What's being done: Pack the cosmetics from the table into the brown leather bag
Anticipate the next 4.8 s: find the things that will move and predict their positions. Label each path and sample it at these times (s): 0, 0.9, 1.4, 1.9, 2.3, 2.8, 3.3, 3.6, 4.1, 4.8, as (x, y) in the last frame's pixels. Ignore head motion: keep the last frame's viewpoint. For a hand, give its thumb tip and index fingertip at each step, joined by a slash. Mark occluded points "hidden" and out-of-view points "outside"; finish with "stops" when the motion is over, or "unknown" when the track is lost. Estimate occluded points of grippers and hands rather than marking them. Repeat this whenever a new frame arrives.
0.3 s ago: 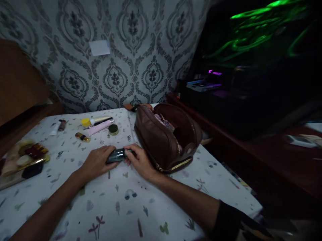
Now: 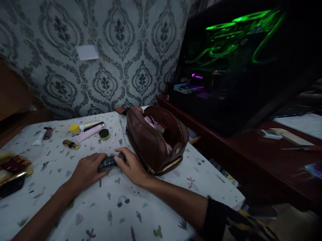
dark bottle with green cap: (109, 162) (108, 166) (109, 166) (107, 166) (104, 163) (103, 160) (135, 134) (165, 111) (175, 124) (169, 131)
left hand: (108, 166)/(107, 161) (111, 170)/(109, 165) (113, 171)/(111, 162) (106, 158)/(108, 164) (94, 144)/(101, 156) (92, 145)/(98, 149) (121, 125)/(128, 136) (140, 111)/(144, 114) (155, 144)/(161, 138) (152, 147)/(160, 138)
right hand: (115, 157)/(113, 153) (113, 163)/(111, 157) (115, 159)/(114, 159) (113, 163)/(112, 161) (114, 162)/(112, 157) (107, 171)/(107, 159) (141, 127)/(137, 121) (171, 97)/(171, 95) (174, 113)/(177, 109) (166, 126)/(169, 124)

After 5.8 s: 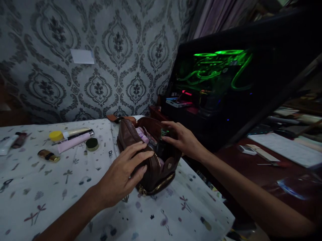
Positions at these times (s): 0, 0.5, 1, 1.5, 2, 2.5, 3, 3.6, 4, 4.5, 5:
brown leather bag: (151, 154) (151, 154) (151, 154) (151, 154) (151, 154) (151, 154) (151, 154) (151, 154) (151, 154) (151, 154) (151, 145)
right hand: (162, 137)/(160, 125) (162, 135)/(158, 128) (161, 135)/(157, 128) (173, 136)/(162, 120) (172, 137)/(161, 128) (172, 138)/(159, 131) (169, 135)/(161, 127) (140, 136)/(138, 135) (143, 141)/(141, 138) (146, 136)/(140, 134) (174, 149)/(170, 130)

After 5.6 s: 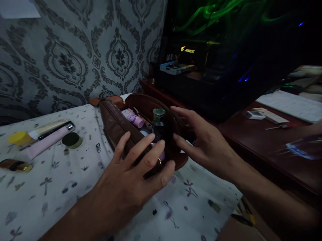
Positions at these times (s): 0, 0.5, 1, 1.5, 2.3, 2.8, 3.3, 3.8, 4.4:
small amber bottle with gold cap: (15, 165) (15, 165) (15, 165) (19, 167) (60, 174) (56, 189) (50, 210) (52, 214) (54, 219)
brown leather bag: (143, 133) (141, 143) stops
left hand: (152, 174)/(173, 165) (101, 186)/(111, 170) (60, 168)/(65, 159) (18, 166)/(23, 160) (60, 175)/(58, 167) (64, 191)/(63, 180) (51, 218)/(55, 211) (77, 202)/(80, 191) (37, 198)/(68, 200)
right hand: (175, 134)/(169, 108) (165, 157)/(153, 148) (130, 217)/(112, 223) (80, 204)/(71, 205) (79, 203)/(72, 203) (78, 205)/(72, 204) (73, 210)/(69, 203) (54, 216)/(72, 207) (64, 213)/(68, 206)

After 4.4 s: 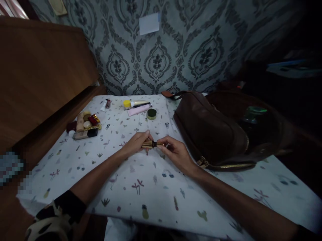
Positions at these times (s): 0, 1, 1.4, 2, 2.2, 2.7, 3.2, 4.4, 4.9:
small amber bottle with gold cap: (153, 145) (165, 153) (162, 153) (161, 154) (161, 154) (161, 155) (163, 147) (216, 141) outside
brown leather bag: (227, 132) (227, 132) (227, 132) (227, 132) (227, 132) (227, 132) (227, 132) (227, 132) (223, 124)
left hand: (151, 130)/(154, 143) (167, 157)/(166, 148) (165, 155)/(160, 152) (163, 155)/(159, 152) (163, 156)/(162, 151) (164, 157)/(160, 156) (163, 152)/(161, 149) (205, 129)/(204, 144) (250, 157)/(262, 143)
right hand: (158, 145)/(156, 144) (163, 139)/(168, 151) (164, 141)/(162, 145) (165, 142)/(158, 142) (165, 142)/(158, 141) (163, 144)/(157, 143) (165, 143)/(164, 143) (237, 138)/(223, 131) outside

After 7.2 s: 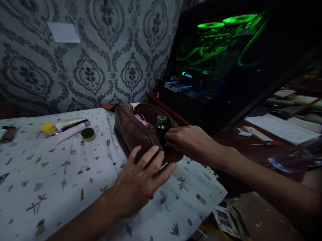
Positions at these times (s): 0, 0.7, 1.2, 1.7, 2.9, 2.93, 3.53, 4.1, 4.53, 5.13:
left hand: (154, 175)/(174, 164) (153, 175)/(173, 164) (154, 175)/(174, 164) (154, 175)/(174, 165) (146, 160)/(160, 150) (145, 161)/(160, 150) (144, 165)/(162, 159) (150, 164)/(164, 160) (153, 167)/(163, 159) (143, 167)/(162, 160)
right hand: (169, 142)/(171, 144) (169, 140)/(169, 141) (169, 139)/(168, 141) (168, 141)/(169, 143) (171, 146)/(172, 152) (171, 145)/(172, 151) (183, 165)/(169, 158) unknown

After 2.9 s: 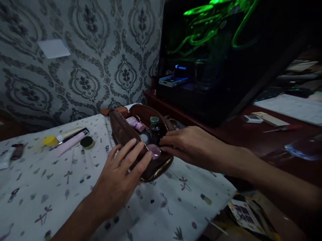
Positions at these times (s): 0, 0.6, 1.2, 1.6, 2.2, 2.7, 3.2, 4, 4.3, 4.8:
pink and purple patterned tube: (136, 124) (136, 124) (136, 124) (136, 124) (132, 121) (130, 121) (131, 122) (133, 120) (132, 121) (166, 141)
brown leather bag: (144, 140) (144, 140) (144, 137) (143, 135) (140, 142) (139, 143) (138, 144) (140, 144) (139, 145) (139, 140)
left hand: (138, 166)/(151, 154) (137, 170)/(155, 163) (144, 168)/(157, 163) (147, 172)/(156, 163) (137, 173)/(154, 164) (137, 173)/(153, 164) (138, 173)/(153, 163) (139, 171)/(154, 160) (138, 170)/(153, 160) (143, 168)/(159, 160)
right hand: (163, 147)/(166, 152) (178, 167)/(163, 160) unknown

